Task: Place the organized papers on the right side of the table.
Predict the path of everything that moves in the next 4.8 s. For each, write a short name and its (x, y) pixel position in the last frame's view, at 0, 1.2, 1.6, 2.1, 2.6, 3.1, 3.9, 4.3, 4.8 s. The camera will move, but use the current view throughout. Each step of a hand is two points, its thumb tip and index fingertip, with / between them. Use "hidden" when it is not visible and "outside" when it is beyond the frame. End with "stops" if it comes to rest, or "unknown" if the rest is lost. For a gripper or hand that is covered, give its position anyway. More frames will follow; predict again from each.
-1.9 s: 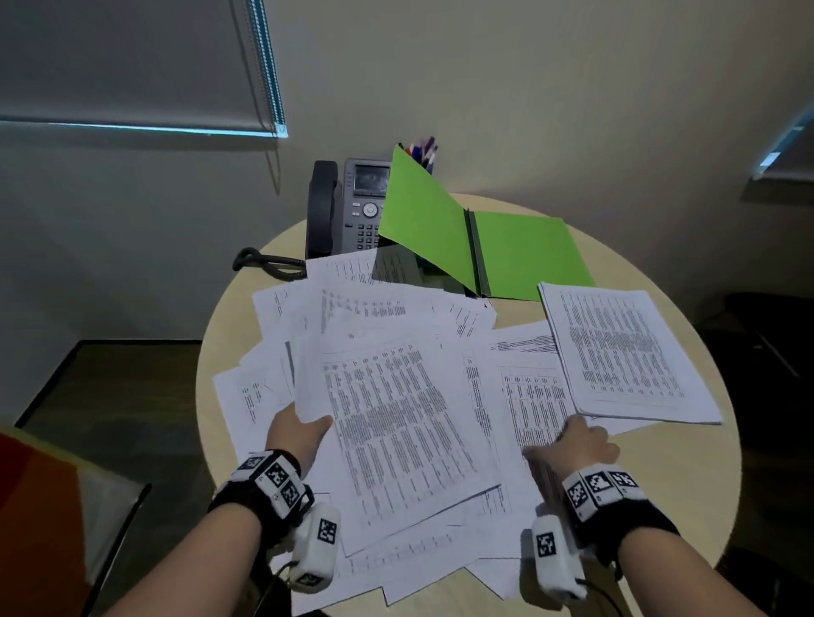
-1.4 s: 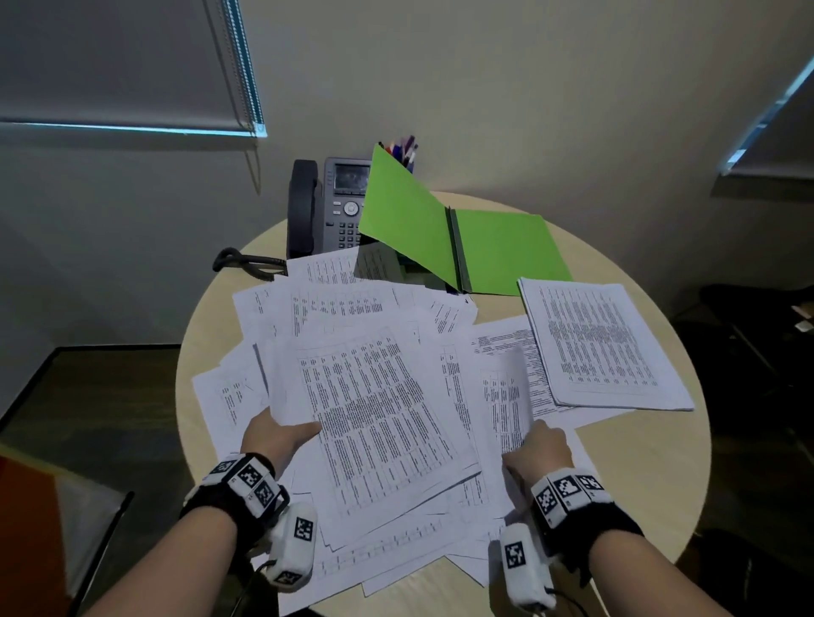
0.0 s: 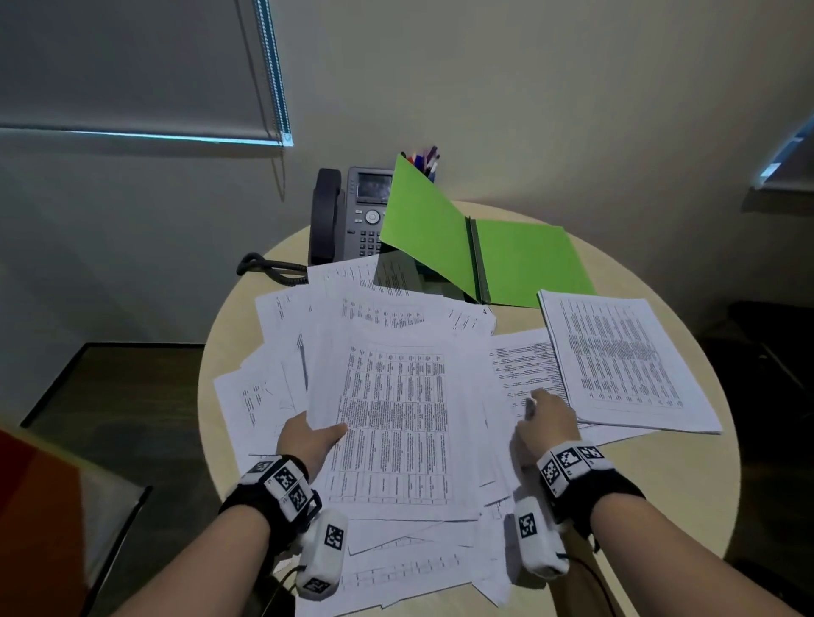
sheaf of printed papers: (392, 420) (383, 421) (390, 403) (399, 411) stops
printed paper sheet: (506, 426) (433, 352) (412, 405) hidden hidden hidden hidden hidden hidden
left hand: (346, 425)/(337, 420) (318, 390)/(309, 403) (339, 422)/(331, 409) (338, 426)/(328, 416) stops
right hand: (520, 420)/(529, 399) (476, 398)/(448, 388) (439, 488)/(429, 437) (553, 416)/(538, 403) (526, 411)/(549, 393) (544, 396)/(562, 397) (565, 398)/(570, 408) (553, 400)/(566, 389) (561, 390)/(580, 386)

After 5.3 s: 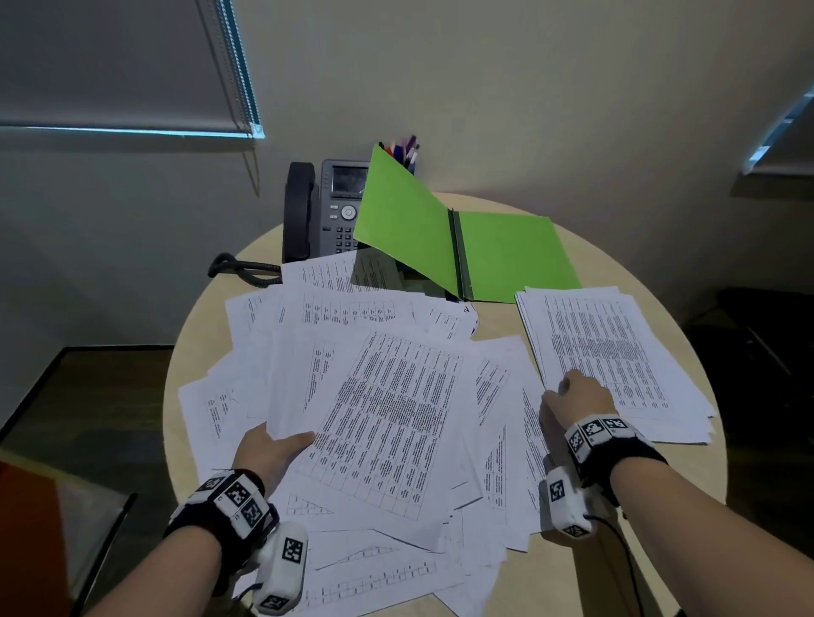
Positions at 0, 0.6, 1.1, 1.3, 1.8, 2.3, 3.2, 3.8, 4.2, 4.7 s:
sheaf of printed papers: (376, 417) (378, 411) (375, 406) (377, 406) (377, 402) (377, 403) (369, 412) (373, 448) (365, 450) (364, 429)
printed paper sheet: hidden (545, 455) (545, 455) (545, 455) (545, 455) (512, 420) (522, 275) (381, 451) hidden hidden
left hand: (314, 436)/(302, 423) (316, 436)/(300, 426) (313, 430)/(297, 434) (314, 432)/(297, 435) (318, 430)/(297, 433) (313, 433)/(295, 431) (314, 430)/(298, 417) (318, 408)/(284, 423) (309, 450)/(299, 438) (306, 425)/(306, 412)
right hand: (554, 395)/(563, 395) (623, 401)/(682, 370) (628, 406)/(684, 410) (646, 405)/(683, 411) (668, 395)/(694, 385) (514, 424)/(533, 426) (608, 249)/(603, 255) (464, 405)/(474, 403) (449, 425)/(465, 416) (429, 406)/(425, 389)

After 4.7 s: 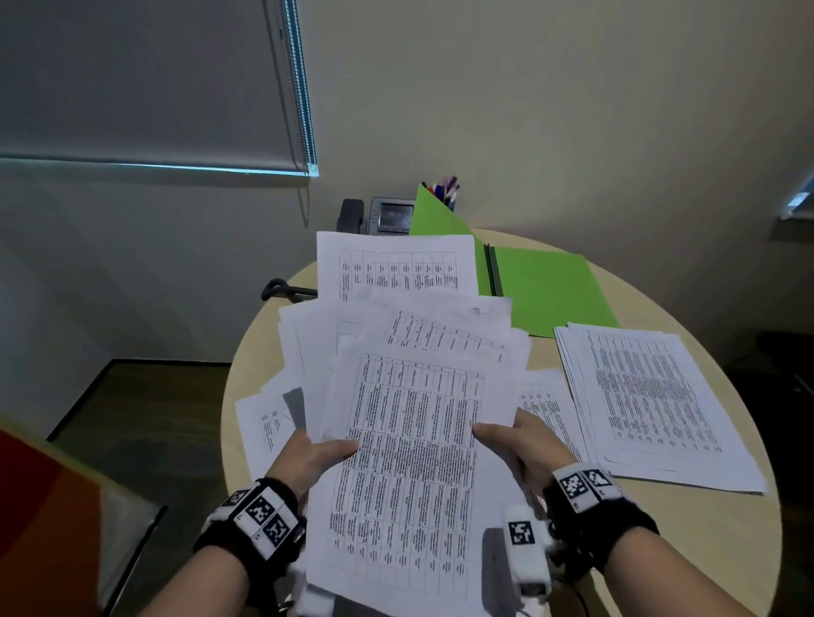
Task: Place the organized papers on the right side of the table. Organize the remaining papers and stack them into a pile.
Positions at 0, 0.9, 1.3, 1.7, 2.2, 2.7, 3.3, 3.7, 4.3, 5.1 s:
neat stack of printed papers: (653, 403) (653, 403) (653, 403) (653, 403) (653, 403) (653, 403) (653, 403) (653, 403) (653, 403) (619, 412)
sheaf of printed papers: (411, 452) (435, 355) (435, 371) (445, 373) (450, 372) (452, 358) (452, 361) (472, 345) (639, 387) hidden
left hand: (356, 444)/(356, 432) (394, 362)/(377, 341) (390, 368)/(373, 345) (391, 366)/(385, 340) (398, 363)/(392, 340) (407, 356)/(398, 332) (425, 377)/(390, 364) (456, 376)/(411, 374) (596, 402)/(593, 386) (603, 396)/(579, 385)
right hand: (474, 433)/(470, 417) (482, 375)/(492, 362) (476, 382)/(488, 365) (511, 329)/(522, 314) (541, 291)/(549, 281) (490, 369)/(499, 348) (482, 390)/(489, 376) (509, 383)/(518, 388) (698, 402)/(698, 390) (693, 430)/(708, 413)

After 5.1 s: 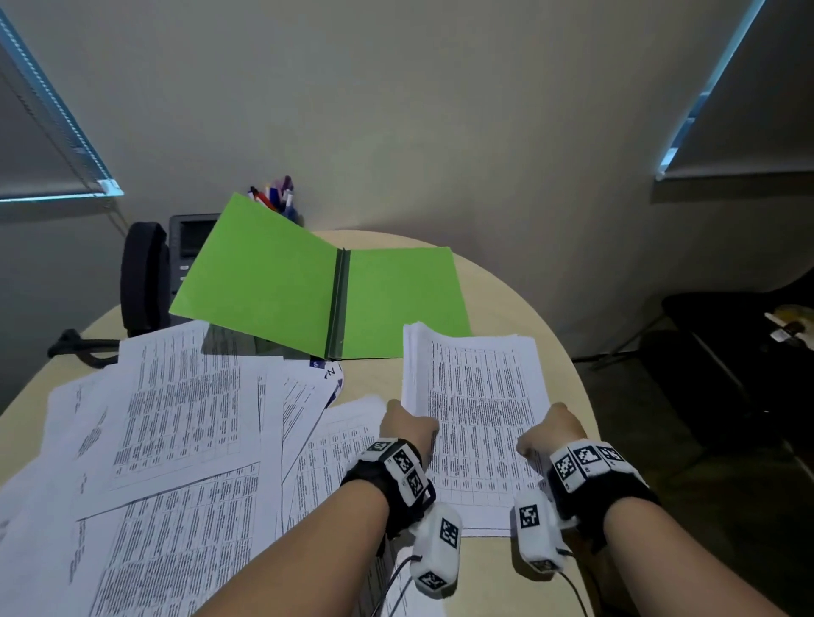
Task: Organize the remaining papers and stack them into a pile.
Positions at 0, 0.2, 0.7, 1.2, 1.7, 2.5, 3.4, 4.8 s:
neat stack of printed papers: (478, 426) (485, 426) (528, 315) (520, 342) (498, 348) (488, 411) (449, 433) (449, 433)
loose bundle of printed papers: hidden hidden hidden hidden hidden hidden (237, 575) (293, 472)
left hand: (428, 427)/(410, 414) (435, 422)/(428, 398) (448, 340)/(450, 322) (457, 349)/(448, 329) (439, 376)/(442, 356) (422, 426)/(412, 415) (157, 596)/(154, 529) (123, 540)/(130, 514)
right hand: (529, 451)/(552, 424) (536, 438)/(549, 420) (579, 348)/(584, 350) (583, 354)/(593, 334) (564, 385)/(558, 364) (537, 433)/(554, 414) (325, 556)/(339, 556) (349, 511)/(375, 507)

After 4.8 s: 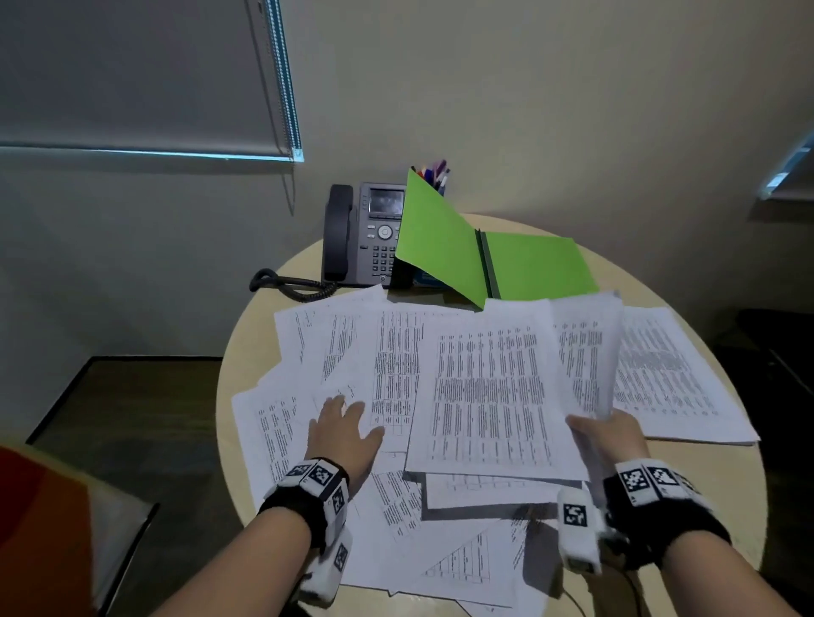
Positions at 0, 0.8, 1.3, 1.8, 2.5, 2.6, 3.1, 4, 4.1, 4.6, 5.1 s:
loose bundle of printed papers: (502, 394) (468, 416) (529, 442) (467, 477) (432, 480) (435, 478) (462, 409) (400, 392) (399, 394) (413, 396) (364, 397)
left hand: (381, 427)/(366, 413) (375, 419)/(360, 397) (361, 424)/(327, 397) (332, 396)/(327, 401) (399, 428)/(352, 420) (398, 418)/(356, 408) (365, 385)/(325, 364) (334, 420)/(330, 419) (329, 418)/(325, 420) (365, 412)/(350, 398) (302, 430)/(301, 420)
right hand: (569, 423)/(581, 426) (532, 441)/(539, 429) (600, 465)/(612, 461) (545, 465)/(543, 448) (481, 445)/(488, 437) (495, 449)/(505, 449) (521, 432)/(530, 433) (495, 421)/(502, 421) (488, 426)/(502, 428) (491, 427)/(494, 411) (512, 435)/(511, 423)

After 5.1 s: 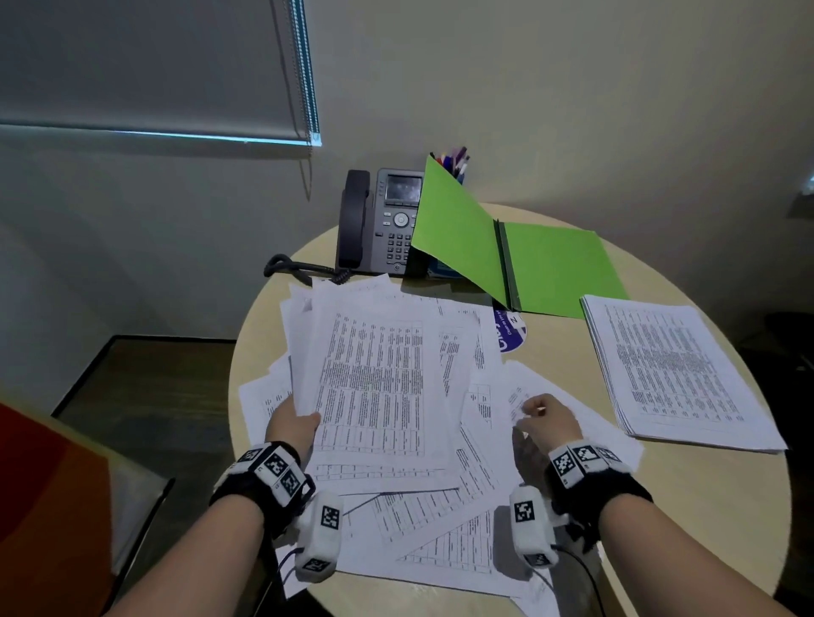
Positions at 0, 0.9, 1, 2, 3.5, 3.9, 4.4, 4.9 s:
loose bundle of printed papers: (374, 385) (410, 400) (409, 400) (397, 428) (484, 429) (447, 455) (451, 439) (459, 422)
few printed paper sheets: (572, 420) (559, 481) (558, 483) (558, 372) hidden hidden hidden hidden
left hand: (312, 415)/(311, 406) (348, 428)/(342, 415) (348, 428)/(341, 415) (365, 449)/(353, 448) (324, 424)/(292, 408) (361, 430)/(355, 418) (392, 415)/(381, 399) (370, 392)/(335, 378)
right hand: (523, 431)/(523, 419) (572, 490)/(653, 477) (573, 491)/(657, 483) (657, 297)/(669, 252) (535, 425)/(538, 411) (508, 444)/(512, 437) (504, 429)/(505, 409) (511, 411)/(517, 412)

